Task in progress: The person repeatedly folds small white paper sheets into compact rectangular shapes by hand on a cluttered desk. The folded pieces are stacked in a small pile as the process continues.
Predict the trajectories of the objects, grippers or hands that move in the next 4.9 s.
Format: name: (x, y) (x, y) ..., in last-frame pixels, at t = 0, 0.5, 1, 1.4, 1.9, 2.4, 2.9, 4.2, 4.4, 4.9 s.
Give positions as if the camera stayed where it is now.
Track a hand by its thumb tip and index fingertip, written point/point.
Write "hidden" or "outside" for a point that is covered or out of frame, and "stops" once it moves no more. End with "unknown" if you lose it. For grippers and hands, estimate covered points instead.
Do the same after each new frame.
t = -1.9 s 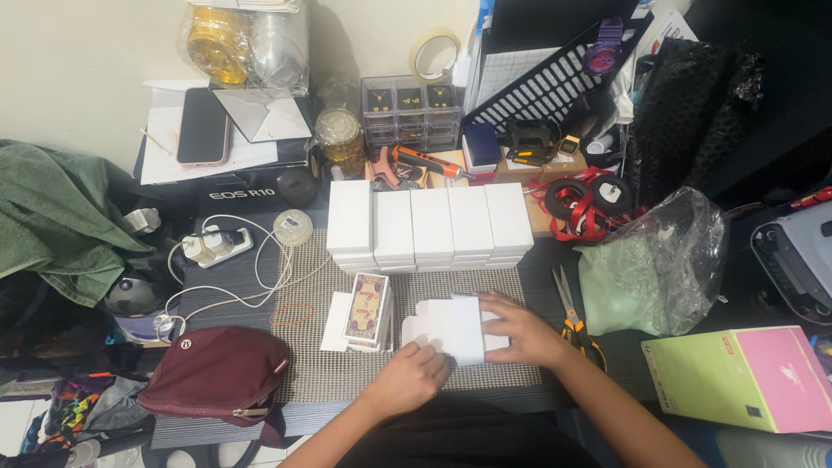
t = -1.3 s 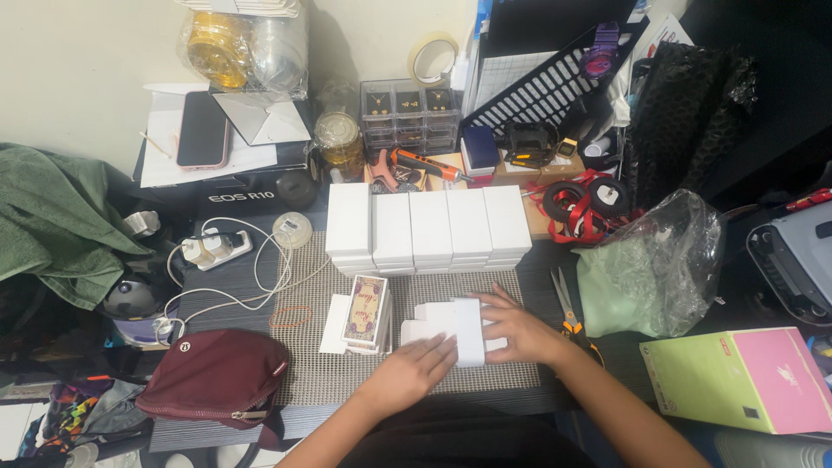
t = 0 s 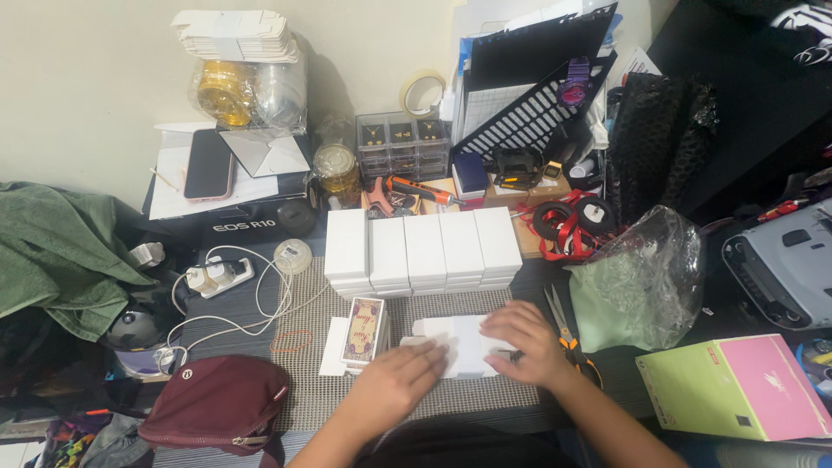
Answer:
small white cardboard box: (346, 243) (346, 243) (355, 249) (445, 333) (466, 319) (464, 327) (476, 345) (468, 327) (470, 325) (477, 335)
left hand: (431, 378)/(443, 359) (352, 281)/(322, 244) (354, 286)/(333, 249) (433, 406)/(452, 329) (490, 349)/(475, 282) (475, 340)/(476, 288) (473, 355)/(487, 303) (483, 355)/(487, 296) (480, 351)/(480, 291) (468, 361)/(478, 295)
right hand: (484, 357)/(485, 331) (366, 302)/(358, 216) (357, 295)/(347, 201) (471, 375)/(421, 250) (496, 313)/(492, 256) (488, 334)/(485, 291) (490, 355)/(486, 307) (498, 343)/(499, 301) (516, 324)/(508, 286) (532, 329)/(522, 305)

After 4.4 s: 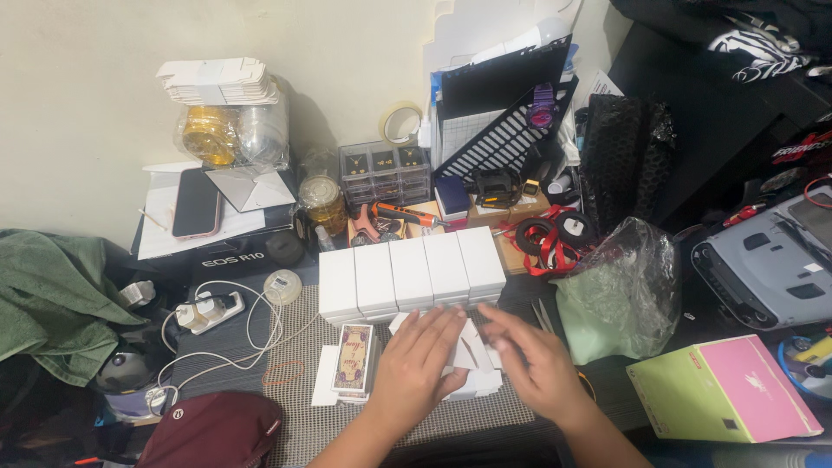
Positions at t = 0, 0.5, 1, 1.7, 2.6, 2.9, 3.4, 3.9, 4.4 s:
small white cardboard box: (452, 346) (461, 355) (460, 355) (470, 353) (449, 352) (453, 348) (443, 350) stops
left hand: (463, 371)/(458, 312) (453, 382)/(457, 316) (450, 375)/(454, 317) (450, 383)/(455, 312) (461, 377)/(448, 318) (464, 377)/(464, 317) (458, 381)/(467, 320) (452, 375)/(459, 317) (445, 377)/(456, 318)
right hand: (496, 341)/(485, 305) (514, 346)/(502, 323) (497, 359)/(497, 330) (502, 372)/(507, 364) (495, 351)/(481, 328) (481, 362)/(484, 321) (487, 367)/(482, 314) (503, 342)/(504, 310) (501, 346)/(507, 315)

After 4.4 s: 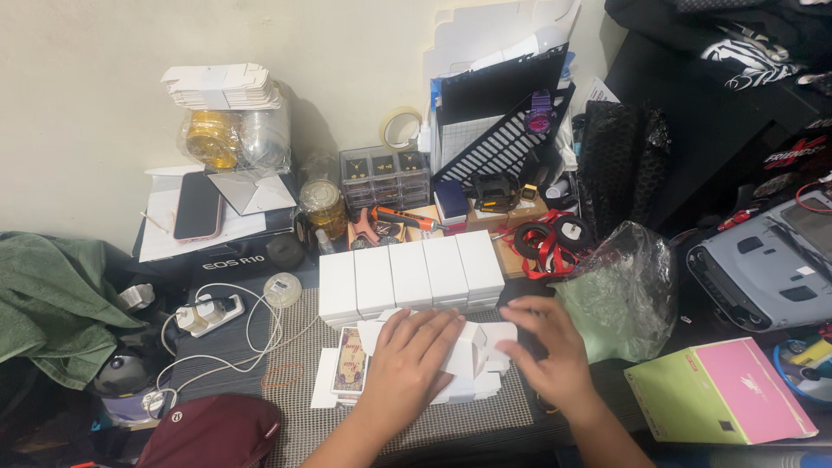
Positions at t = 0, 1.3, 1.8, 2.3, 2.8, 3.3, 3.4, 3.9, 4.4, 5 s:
small white cardboard box: (445, 348) (480, 395) (467, 373) (485, 386) (482, 365) (523, 349) (524, 356) (512, 373) (459, 365) (447, 368)
left hand: (447, 378)/(458, 319) (458, 383)/(471, 342) (462, 358)/(440, 358) (451, 405)/(476, 360) (447, 390)/(470, 348) (433, 390)/(436, 367) (431, 396)/(432, 374) (421, 409)/(433, 384) (421, 417)/(430, 397) (416, 421)/(428, 399)
right hand: (502, 347)/(508, 317) (519, 360)/(514, 362) (483, 366)/(473, 342) (492, 379)/(483, 350) (514, 363)/(512, 343) (542, 345)/(541, 316) (542, 354)/(541, 325) (520, 367)/(518, 340) (467, 357)/(468, 346) (480, 399)/(463, 365)

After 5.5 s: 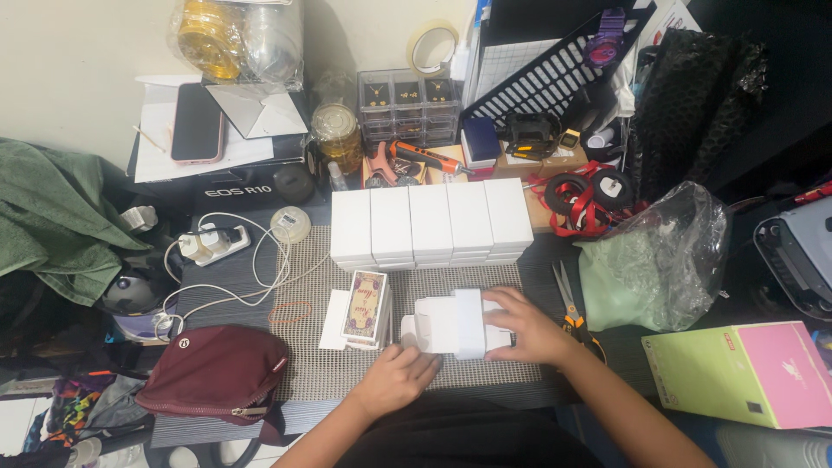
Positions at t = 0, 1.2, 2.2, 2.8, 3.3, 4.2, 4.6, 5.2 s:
small white cardboard box: (507, 212) (507, 212) (509, 220) (505, 321) (484, 306) (474, 308) (470, 306) (465, 300)
left hand: (423, 375)/(437, 357) (433, 362)/(447, 344) (467, 346)/(472, 327) (480, 380)/(521, 333) (508, 341)/(495, 269) (480, 325)/(487, 281) (477, 330)/(493, 282) (464, 322)/(473, 276)
right hand: (489, 362)/(478, 322) (485, 364)/(480, 316) (508, 268)/(500, 175) (531, 371)/(478, 259) (514, 307)/(502, 253) (498, 320)/(498, 277) (501, 325)/(501, 275) (518, 304)/(518, 279)

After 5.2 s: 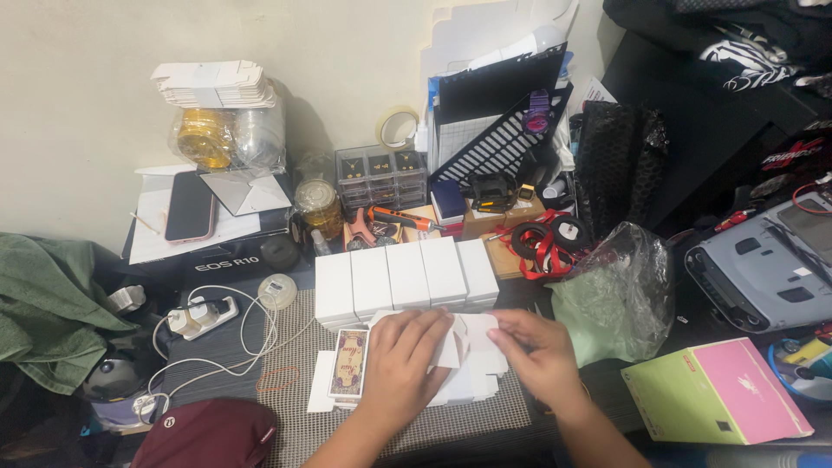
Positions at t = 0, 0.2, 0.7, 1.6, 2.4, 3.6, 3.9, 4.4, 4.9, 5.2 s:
small white cardboard box: (445, 342) (450, 347) (453, 357) (444, 330) (434, 356) (432, 346) (438, 350) (438, 355) (444, 359) (466, 353)
left hand: (445, 362)/(446, 317) (443, 365)/(444, 317) (443, 376)/(455, 326) (444, 367)/(387, 294) (451, 379)/(460, 331) (448, 374)/(452, 320) (447, 381)/(457, 326) (453, 388)/(468, 329) (449, 387)/(458, 320) (469, 400)/(449, 320)
right hand: (493, 341)/(490, 318) (500, 331)/(496, 315) (498, 342)/(489, 330) (497, 346)/(506, 341) (478, 372)/(476, 328) (489, 355)/(487, 303) (501, 340)/(493, 310) (487, 355)/(482, 339) (480, 391)/(478, 360) (508, 363)/(501, 365)

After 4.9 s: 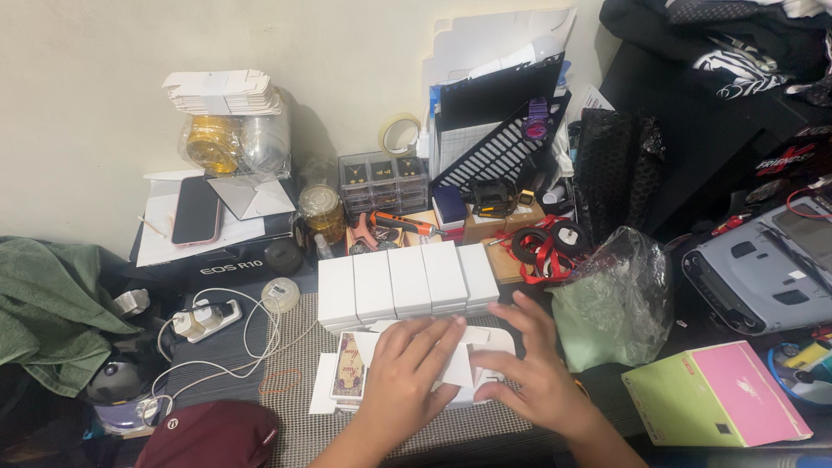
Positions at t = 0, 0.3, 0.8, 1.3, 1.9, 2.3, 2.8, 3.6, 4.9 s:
small white cardboard box: (445, 359) (466, 353) (459, 370) (477, 375) (487, 365) (495, 352) (524, 369) (458, 373) (440, 371)
left hand: (450, 386)/(458, 319) (469, 399)/(449, 320) (455, 362)/(442, 353) (447, 389)/(472, 347) (441, 391)/(462, 354) (441, 388)/(446, 347) (426, 407)/(437, 385) (422, 424)/(432, 403) (413, 432)/(426, 410)
right hand: (480, 391)/(478, 360) (508, 363)/(501, 364) (488, 385)/(484, 330) (490, 363)/(480, 337) (519, 364)/(516, 332) (513, 349)/(514, 322) (534, 363)/(536, 336) (467, 368)/(468, 353) (466, 411)/(446, 380)

